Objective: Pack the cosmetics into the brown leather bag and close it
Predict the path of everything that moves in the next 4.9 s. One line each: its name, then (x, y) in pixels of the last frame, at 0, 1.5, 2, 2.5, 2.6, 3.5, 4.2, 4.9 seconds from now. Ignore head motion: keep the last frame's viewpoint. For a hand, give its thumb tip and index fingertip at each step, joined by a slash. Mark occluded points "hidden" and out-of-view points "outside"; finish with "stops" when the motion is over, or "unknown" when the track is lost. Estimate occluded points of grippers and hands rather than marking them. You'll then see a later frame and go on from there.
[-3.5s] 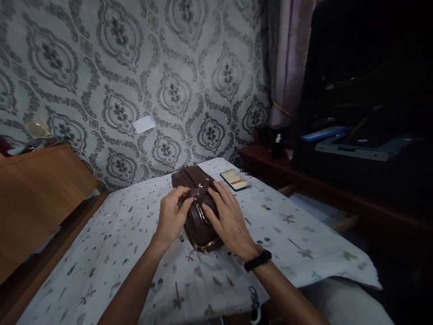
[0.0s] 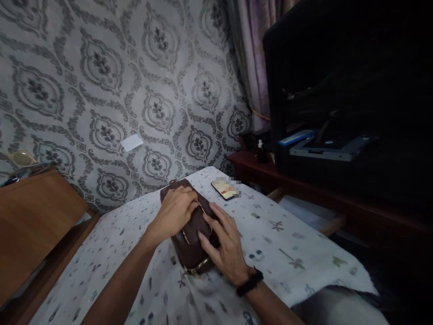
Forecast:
left hand: (195, 201)/(197, 207) (198, 210)/(196, 209) (200, 228)/(199, 208) (198, 219)/(199, 207) (188, 212)/(188, 198) (198, 202)/(197, 205) (197, 206)/(197, 211) (203, 214)/(201, 220)
right hand: (201, 231)/(201, 218) (210, 227)/(211, 209) (203, 232)/(206, 211) (205, 231)/(201, 210) (202, 233)/(196, 212) (201, 235)/(201, 215) (201, 236)/(201, 218) (203, 237)/(208, 217)

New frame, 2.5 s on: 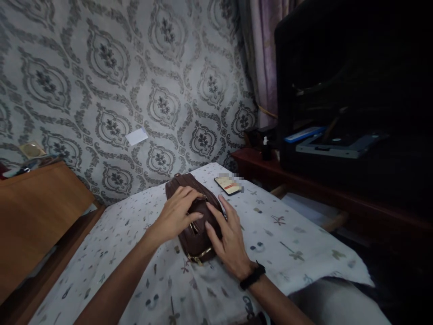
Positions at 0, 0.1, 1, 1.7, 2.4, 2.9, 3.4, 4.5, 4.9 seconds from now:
brown leather handbag: (194, 217) (193, 216) (195, 217) (196, 217) (197, 218) (197, 217) (190, 212) stops
left hand: (204, 210)/(204, 200) (194, 204)/(194, 190) (203, 195)/(203, 198) (203, 198)/(203, 203) (209, 206)/(206, 211) (198, 198)/(193, 182) (185, 205)/(186, 211) (185, 208)/(183, 215) (183, 212)/(187, 219)
right hand: (210, 222)/(207, 202) (207, 224)/(202, 204) (206, 225)/(207, 207) (206, 227)/(207, 210) (208, 227)/(214, 208) (210, 228)/(208, 214) (193, 230)/(196, 208) (196, 221)/(196, 207) (197, 221)/(197, 203)

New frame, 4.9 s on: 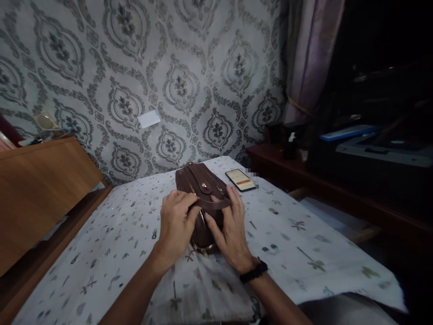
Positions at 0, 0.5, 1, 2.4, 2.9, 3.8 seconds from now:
brown leather handbag: (202, 204) (205, 204) (205, 204) (206, 205) (207, 205) (212, 209)
left hand: (196, 202)/(200, 210) (200, 205)/(205, 207) (202, 213)/(207, 213) (207, 217)/(206, 224) (209, 220)/(206, 228) (223, 195)/(228, 198)
right hand: (210, 213)/(212, 194) (209, 214)/(214, 193) (214, 213)/(213, 195) (217, 211)/(213, 195) (218, 212)/(213, 195) (233, 206)/(234, 192)

